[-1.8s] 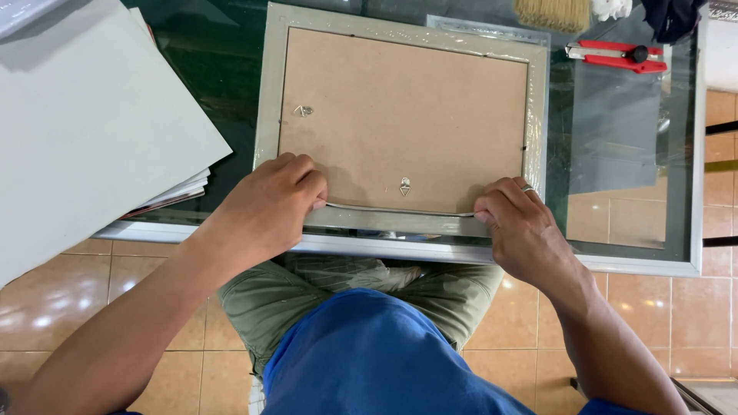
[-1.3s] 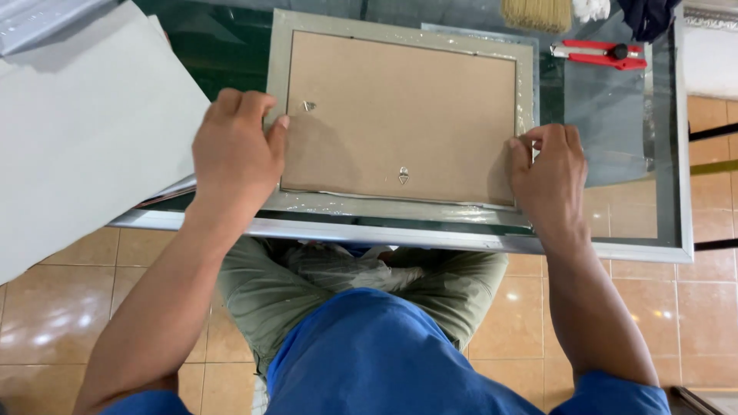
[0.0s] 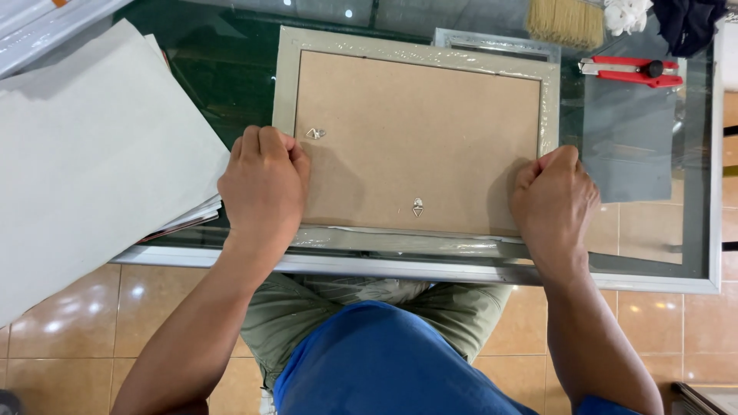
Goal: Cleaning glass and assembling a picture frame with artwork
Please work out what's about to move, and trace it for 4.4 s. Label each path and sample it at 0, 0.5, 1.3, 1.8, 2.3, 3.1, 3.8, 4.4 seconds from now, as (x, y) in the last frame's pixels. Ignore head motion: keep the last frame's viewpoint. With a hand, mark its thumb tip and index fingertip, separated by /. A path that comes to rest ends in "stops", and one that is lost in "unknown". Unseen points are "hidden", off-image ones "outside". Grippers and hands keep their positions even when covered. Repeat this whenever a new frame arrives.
white picture frame with city tower print: (417, 143) (417, 147) (415, 147) (419, 143) (538, 193) (424, 243) (434, 193) (439, 196)
left hand: (294, 145)/(288, 152) (295, 144)/(290, 151) (299, 144)/(267, 129) (303, 144)/(275, 128) (280, 205)/(147, 129) (219, 244)/(236, 241) (303, 201)/(322, 167) (276, 203)/(300, 173)
right hand: (537, 169)/(543, 174) (537, 173)/(543, 174) (516, 175)/(552, 161) (521, 169)/(549, 170) (678, 198)/outside (609, 278)/(602, 282) (409, 186)/(450, 109) (625, 223)/(628, 191)

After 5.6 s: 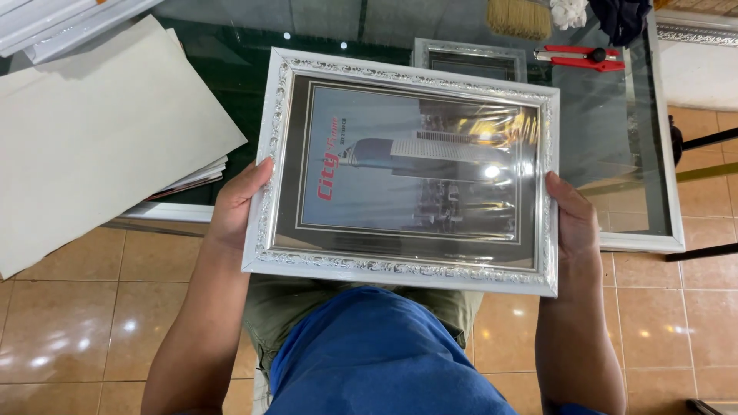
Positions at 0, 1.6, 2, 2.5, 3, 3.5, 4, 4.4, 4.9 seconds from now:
white picture frame with city tower print: (409, 168) hidden hidden hidden (527, 373) (521, 329) (539, 310) (506, 236) (493, 132)
left hand: (264, 166)/(290, 150) (327, 135)/(324, 126) (331, 137)/(327, 130) (318, 131)/(314, 124) (401, 262)/(392, 264) (448, 276)/(450, 263) (442, 298)/(452, 272) (326, 128)/(323, 123) (328, 122)/(324, 120)

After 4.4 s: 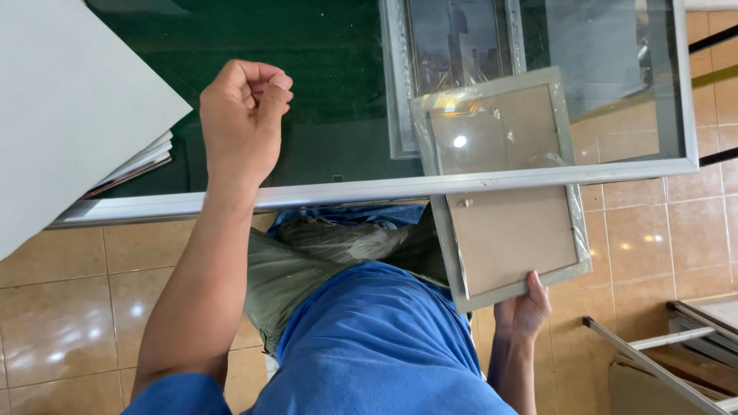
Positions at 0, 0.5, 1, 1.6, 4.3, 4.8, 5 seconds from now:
white picture frame with city tower print: (503, 190) (485, 75) (478, 51) (467, 56) stops
right hand: (534, 276)/(536, 269) (508, 168)/(511, 156) (503, 129)/(499, 120) (478, 147)/(472, 160) (501, 90)/(498, 92) stops

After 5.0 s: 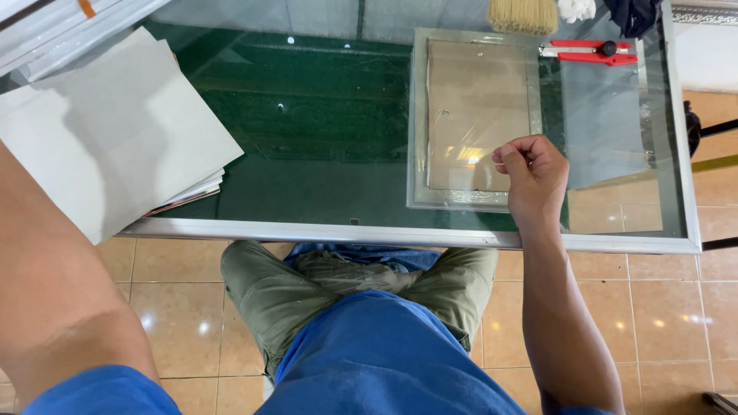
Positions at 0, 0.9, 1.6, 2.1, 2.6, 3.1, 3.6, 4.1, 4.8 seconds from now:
white picture frame with red tulip print: hidden (416, 132) (397, 155) (393, 110) (394, 125) (399, 126) stops
red utility knife: (589, 52) (589, 52) (589, 52) (589, 52) (589, 52) (589, 52) (589, 52) (565, 48) (569, 34)
right hand: (509, 150)/(505, 153) (517, 121)/(594, 88) (593, 133)/(619, 145) (517, 130)/(527, 135) (500, 142)/(523, 150) (512, 134)/(532, 119) (525, 111)/(535, 101) (587, 64)/(582, 41) (585, 61)/(585, 33)

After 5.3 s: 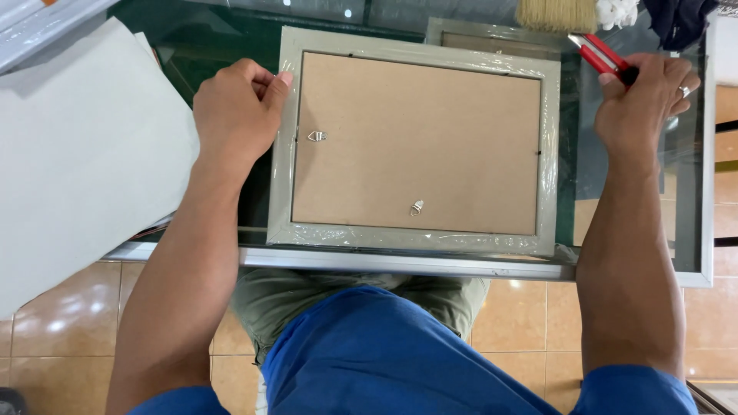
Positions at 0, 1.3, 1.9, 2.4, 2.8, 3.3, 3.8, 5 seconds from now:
red utility knife: (608, 60) (457, 100) (351, 70) (344, 92) (338, 126) (332, 165) (325, 220) (334, 92)
right hand: (611, 80)/(625, 67) (466, 129)/(475, 90) (372, 88)/(360, 57) (370, 109)/(355, 81) (362, 144)/(350, 115) (354, 184)/(345, 149) (351, 239)/(340, 198) (361, 121)/(334, 90)

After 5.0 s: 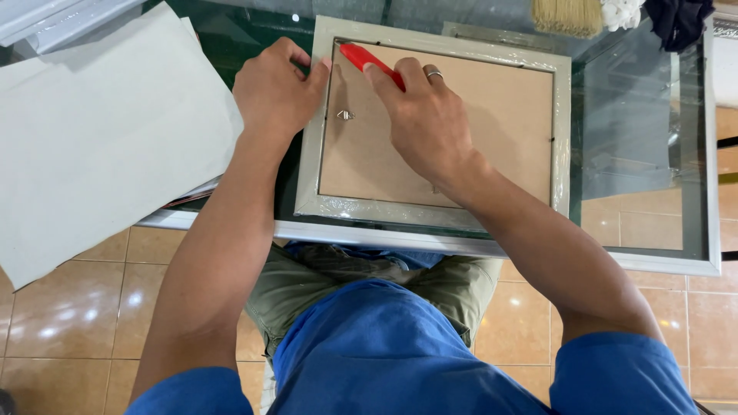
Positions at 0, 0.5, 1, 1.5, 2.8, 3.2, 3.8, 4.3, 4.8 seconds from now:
red utility knife: (374, 67) (383, 69) (435, 79) (495, 93) (598, 100) (598, 133) (597, 197) (602, 227) (453, 151)
left hand: (321, 61)/(303, 72) (326, 60)/(301, 68) (331, 68)/(301, 70) (333, 71)/(303, 72) (331, 67)/(304, 67) (330, 66)/(302, 66) (325, 65)/(298, 63) (324, 64)/(302, 63) (323, 55)/(294, 85)
right hand: (396, 96)/(374, 65) (406, 95)/(387, 67) (462, 104)/(436, 80) (522, 120)/(498, 93) (610, 117)/(610, 87) (611, 148)/(612, 120) (611, 208)/(610, 180) (623, 238)/(617, 209) (484, 146)/(468, 124)

